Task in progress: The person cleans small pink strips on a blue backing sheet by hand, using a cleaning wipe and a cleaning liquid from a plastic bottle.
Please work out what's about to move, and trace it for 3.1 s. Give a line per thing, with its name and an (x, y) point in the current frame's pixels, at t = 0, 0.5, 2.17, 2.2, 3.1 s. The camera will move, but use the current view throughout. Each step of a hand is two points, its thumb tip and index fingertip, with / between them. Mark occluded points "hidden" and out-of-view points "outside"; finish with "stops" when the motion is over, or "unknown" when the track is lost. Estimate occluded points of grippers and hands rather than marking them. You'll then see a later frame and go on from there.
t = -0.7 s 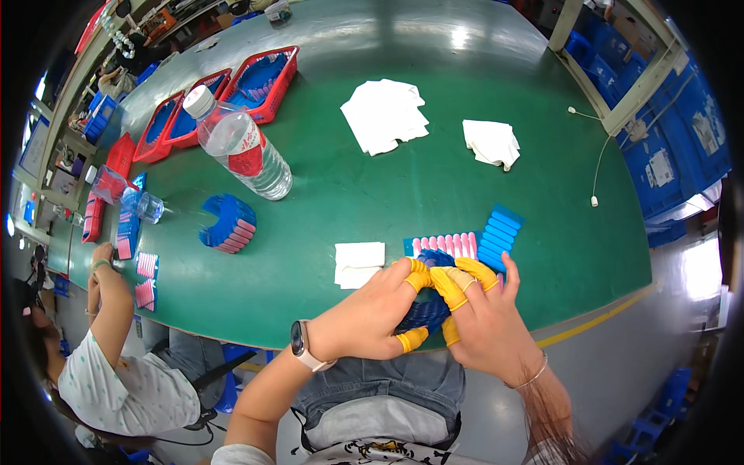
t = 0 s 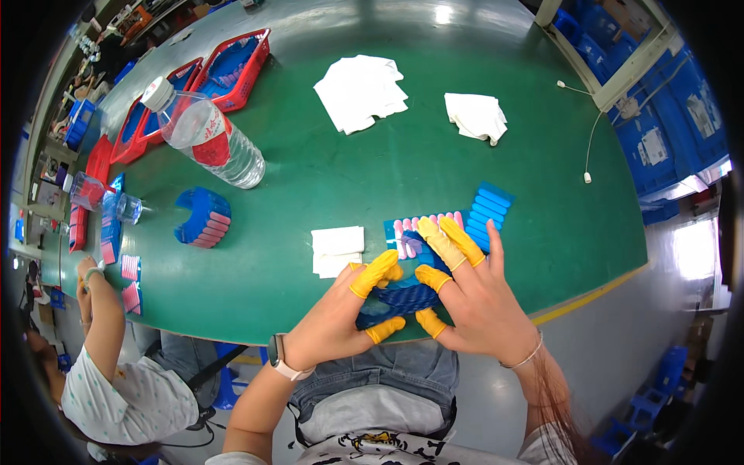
stack of blue backing sheets with pink strips: (405, 285) (427, 277) (427, 288) (428, 288) (407, 285)
left hand: (403, 334)/(400, 258) (427, 321)/(423, 265) (421, 305)/(394, 253) (420, 306)/(390, 252) (391, 307)/(373, 261)
right hand: (430, 311)/(429, 280) (432, 292)/(438, 215) (501, 264)/(506, 221) (507, 265)/(515, 221) (422, 323)/(436, 263)

